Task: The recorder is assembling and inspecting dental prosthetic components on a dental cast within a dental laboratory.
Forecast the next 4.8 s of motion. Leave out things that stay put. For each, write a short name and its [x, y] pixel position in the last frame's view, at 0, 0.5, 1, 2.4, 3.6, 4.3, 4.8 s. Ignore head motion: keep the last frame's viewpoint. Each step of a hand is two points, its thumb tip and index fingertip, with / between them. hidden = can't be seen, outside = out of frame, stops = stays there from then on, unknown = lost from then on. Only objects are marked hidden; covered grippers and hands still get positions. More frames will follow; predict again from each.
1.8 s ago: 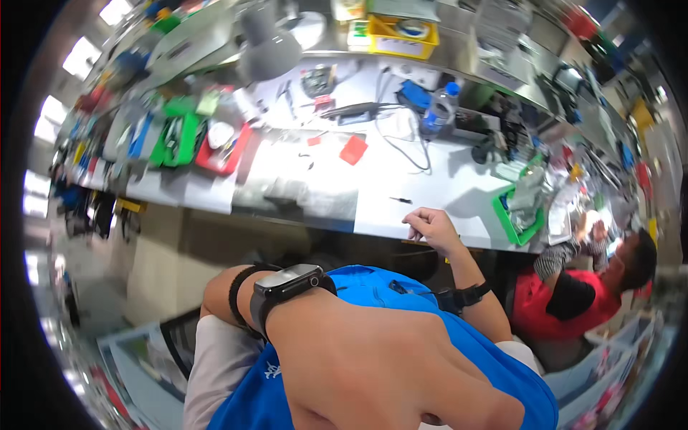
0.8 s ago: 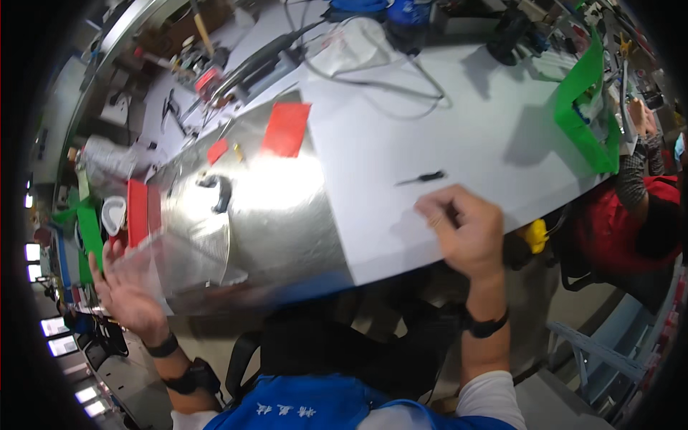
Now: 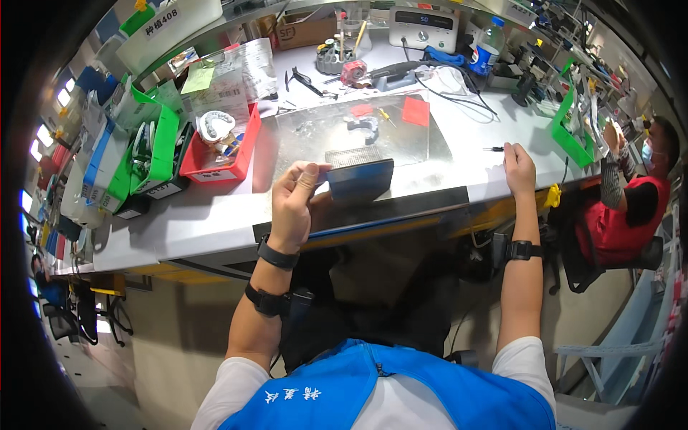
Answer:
small dental crown: hidden hidden [345, 118] [343, 119] [355, 120] [357, 117] [359, 124]
left hand: [309, 163]/[324, 168] [264, 123]/[308, 128] [334, 98]/[340, 98] [343, 117]/[337, 111] [346, 128]/[345, 122] [345, 129]/[349, 120] [349, 130]/[350, 115]
right hand: [506, 145]/[507, 158] [487, 121]/[486, 127] [361, 105]/[360, 108] [355, 126]/[351, 122] [362, 121]/[355, 113] [361, 118]/[358, 111] [364, 124]/[362, 117]

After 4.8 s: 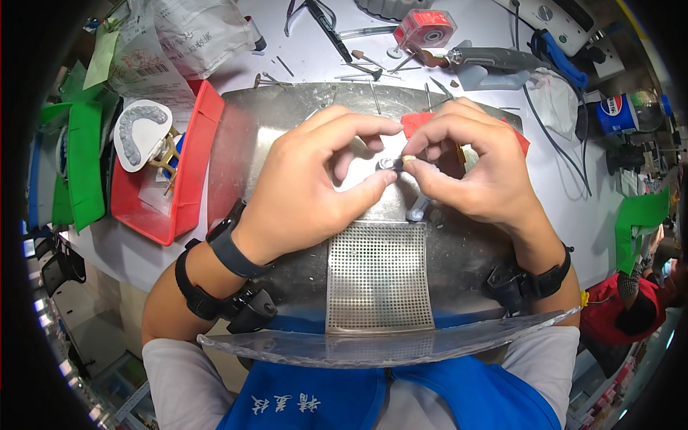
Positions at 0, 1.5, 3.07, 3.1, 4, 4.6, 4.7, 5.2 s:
blue-grey dental arch model: [421, 199] hidden [417, 204] [417, 204] [423, 182] stops
small dental crown: [407, 159] [392, 162] stops
small gold screwdriver: [461, 156] [461, 156] [461, 156] [461, 156] [461, 156] [447, 141] [450, 137] [510, 92]
large red articulating paper: [520, 141] [520, 141] [520, 141] [520, 141] hidden hidden hidden [504, 166]
right hand: [417, 165]/[418, 149] [408, 171]/[408, 159] [408, 167]/[409, 154] [408, 169]/[409, 156] [429, 154]/[428, 134] [456, 156]/[481, 161] [454, 150]/[480, 159] [517, 100]/[490, 93]

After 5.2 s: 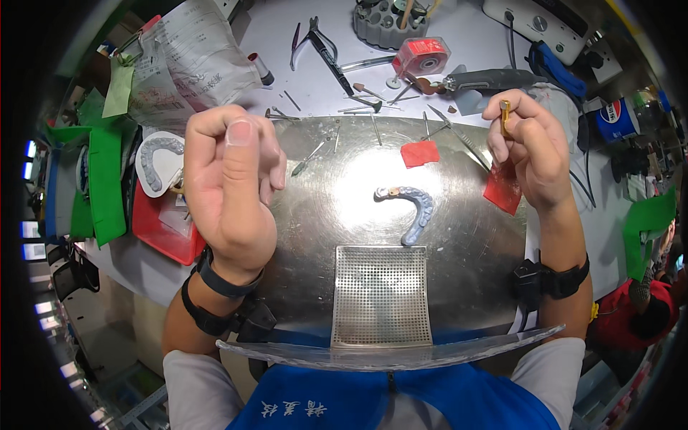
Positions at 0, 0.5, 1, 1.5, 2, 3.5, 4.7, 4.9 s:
small gold screwdriver: [504, 114] [514, 138] hidden hidden hidden hidden hidden hidden
large red articulating paper: [502, 187] [506, 179] [537, 182] stops
red plastic bin with dental cast and papers: [167, 210] [167, 210] [167, 210] [167, 210] [167, 210] [167, 210] [187, 207] [161, 204]
left hand: [261, 136]/[258, 122] [316, 140]/[315, 126] [323, 149]/[327, 138] [326, 145]/[330, 137] [314, 150]/[321, 143] [64, 216]/[52, 182] [176, 260]/[177, 248] [159, 268]/[156, 258]
right hand: [512, 122]/[485, 117] [521, 133]/[507, 134] [513, 148]/[522, 144] [603, 111]/[580, 106] [568, 247]/[567, 241] [561, 163]/[561, 149] [541, 238]/[538, 228] [539, 246]/[536, 236]

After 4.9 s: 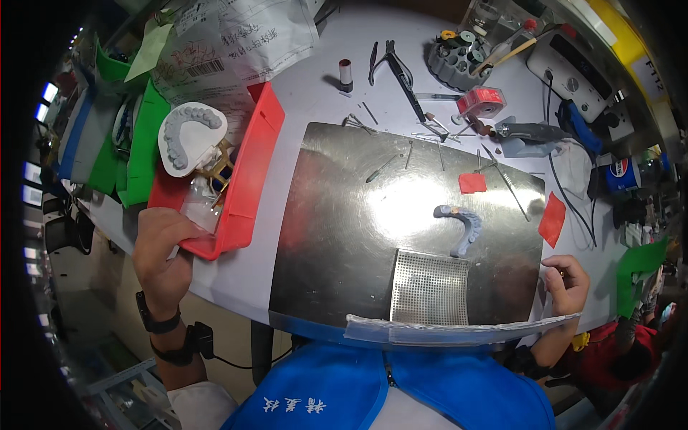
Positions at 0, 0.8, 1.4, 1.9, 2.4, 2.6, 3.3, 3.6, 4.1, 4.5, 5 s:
small gold screwdriver: hidden hidden hidden hidden hidden hidden hidden hidden [504, 216] [517, 217] [546, 186]
red plastic bin with dental cast and papers: [213, 177] [232, 168] stops
left hand: [191, 244]/[196, 232] [375, 203]/[374, 192] [400, 221]/[401, 213] [402, 220]/[398, 213] [404, 219]/[401, 209] [413, 218]/[406, 210] [399, 212]/[396, 205] [397, 214]/[398, 206] [410, 215]/[410, 208] [392, 176]/[393, 171] [315, 125]/[335, 133]
right hand: [549, 273]/[547, 265] [413, 116]/[408, 103] [369, 106]/[369, 98] [389, 99]/[385, 90] [369, 106]/[370, 99] [379, 110]/[382, 101] [485, 171]/[478, 168] [489, 212]/[481, 212] [485, 219]/[481, 219] [503, 225]/[499, 221] [542, 193]/[527, 180]

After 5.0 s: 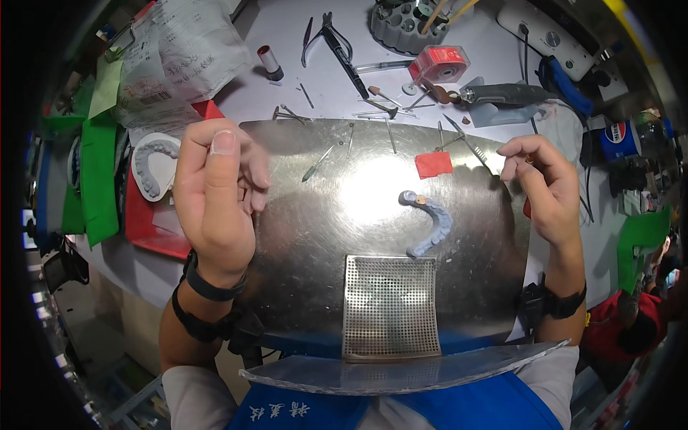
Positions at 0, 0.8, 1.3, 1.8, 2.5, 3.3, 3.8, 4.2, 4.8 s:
blue-grey dental arch model: [441, 217] [441, 217] [441, 217] [441, 217] [441, 217] [441, 217] [441, 217] [433, 237] [438, 234]
small red articulating paper: [433, 164] [433, 164] [433, 164] [434, 165] [436, 142] stops
metal scalpel: [472, 147] [472, 147] [485, 154] [476, 179] [457, 140] stops
left hand: [216, 139]/[244, 140] [215, 145]/[244, 144] [227, 144]/[248, 150] [237, 148]/[256, 152] [281, 152]/[291, 160] [377, 179]/[377, 171] [411, 213]/[419, 185] [412, 207]/[418, 187] [416, 208]/[417, 184]
right hand: [524, 168]/[505, 154] [542, 158]/[533, 146] [509, 187]/[509, 178] [511, 197]/[512, 187] [459, 182]/[461, 172] [444, 182]/[446, 175] [454, 190]/[459, 184] [444, 207]/[452, 199] [448, 211]/[446, 207]

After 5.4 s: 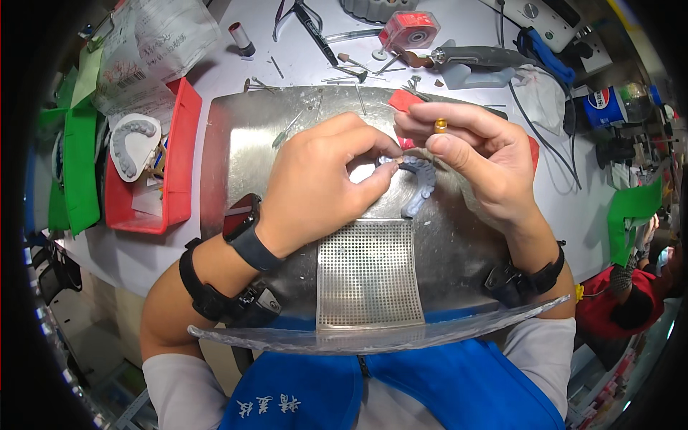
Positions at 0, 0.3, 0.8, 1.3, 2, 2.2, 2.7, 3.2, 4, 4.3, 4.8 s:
blue-grey dental arch model: [425, 175] [425, 180] [419, 194] [411, 202] hidden hidden hidden [405, 210] [404, 210] [405, 207] hidden
small gold screwdriver: [441, 127] [437, 137] [423, 160] [407, 162] [375, 160] [364, 160] hidden hidden hidden hidden hidden
left hand: [387, 172]/[391, 151] [387, 170]/[389, 151] [387, 172]/[386, 155] [380, 175]/[383, 155] [373, 169]/[374, 143] [374, 174]/[366, 153] [370, 168]/[366, 148] [376, 173]/[374, 147] [382, 175]/[371, 155] [381, 175]/[377, 151] [396, 171]/[383, 156]
right hand: [433, 142]/[419, 108] [426, 150]/[430, 129] [415, 167]/[409, 154] [397, 183]/[407, 154] [385, 154]/[385, 127] [393, 171]/[373, 137] [383, 162]/[366, 114] [396, 169]/[370, 128] [410, 176]/[370, 127] [403, 175]/[369, 123] [419, 166]/[376, 121]

